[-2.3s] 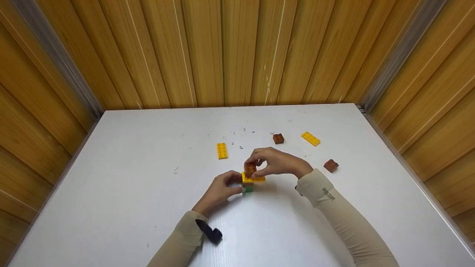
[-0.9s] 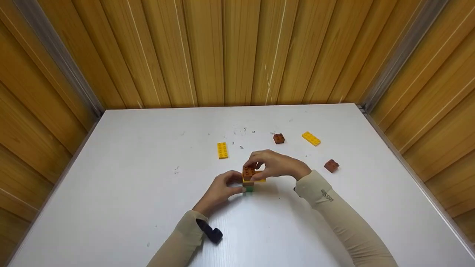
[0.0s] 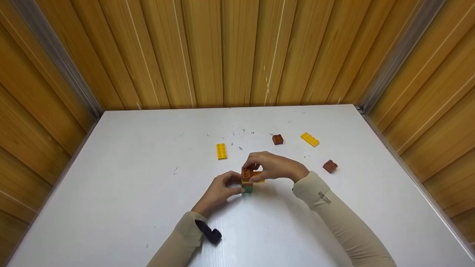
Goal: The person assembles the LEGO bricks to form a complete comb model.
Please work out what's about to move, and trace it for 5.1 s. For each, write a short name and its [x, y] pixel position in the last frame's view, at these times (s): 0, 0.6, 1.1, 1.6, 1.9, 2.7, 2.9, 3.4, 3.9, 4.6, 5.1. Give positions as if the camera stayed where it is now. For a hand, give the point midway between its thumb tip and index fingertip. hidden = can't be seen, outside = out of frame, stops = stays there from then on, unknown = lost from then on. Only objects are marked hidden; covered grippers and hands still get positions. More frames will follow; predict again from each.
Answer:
right hand: [251, 179] [252, 179] [252, 180] [253, 180] [251, 179] [272, 153] [278, 152] [293, 161] [301, 169] [306, 176] [307, 177]

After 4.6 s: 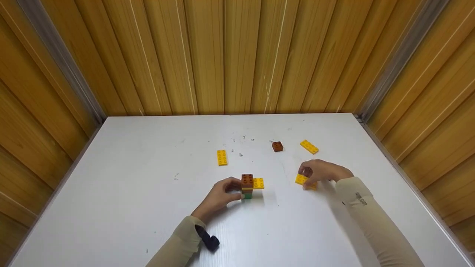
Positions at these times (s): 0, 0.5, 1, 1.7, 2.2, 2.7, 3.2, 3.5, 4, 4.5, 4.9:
flat yellow LEGO plate: [306, 182] [305, 181] [304, 181] [300, 178] [297, 175] [292, 172] [285, 171] [280, 170] [270, 169] [261, 171] [257, 173]
right hand: [306, 183] [306, 184] [305, 183] [300, 182] [297, 178] [292, 176] [284, 174] [280, 174] [270, 175] [261, 176] [257, 178]

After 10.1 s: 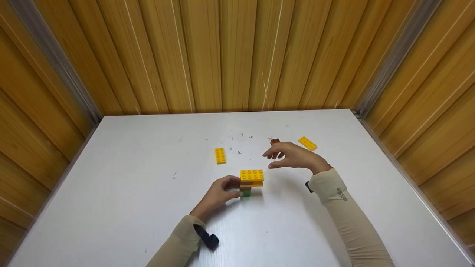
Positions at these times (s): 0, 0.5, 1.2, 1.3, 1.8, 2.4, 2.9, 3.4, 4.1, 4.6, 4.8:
brown square LEGO brick: [327, 170] [327, 170] [327, 170] [327, 170] [327, 170] [326, 168] [323, 168] [318, 168] [309, 164] [299, 162] [295, 161]
right hand: [270, 165] [288, 161] [312, 160] [315, 161] [326, 167] [327, 174] [324, 176] [321, 172] [310, 169] [301, 167] [297, 167]

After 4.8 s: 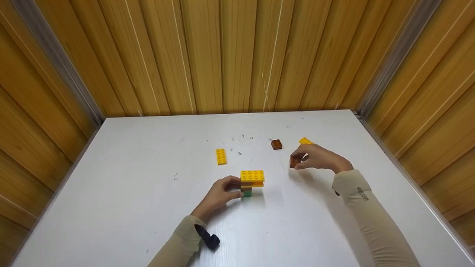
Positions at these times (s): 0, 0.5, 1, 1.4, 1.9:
brown square LEGO brick: [295, 161] [286, 159] [275, 159] [268, 159] [259, 161]
right hand: [297, 167] [288, 165] [278, 164] [269, 164] [261, 166]

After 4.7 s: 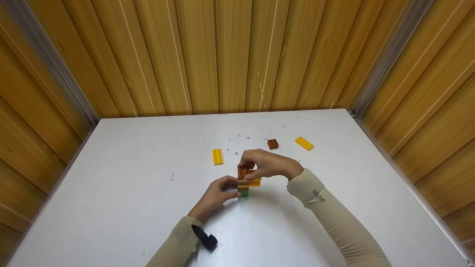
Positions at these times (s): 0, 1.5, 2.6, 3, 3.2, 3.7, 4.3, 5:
right hand: [247, 178] [249, 174] [279, 144] [293, 139] [299, 138] [303, 142] [307, 145] [302, 150]

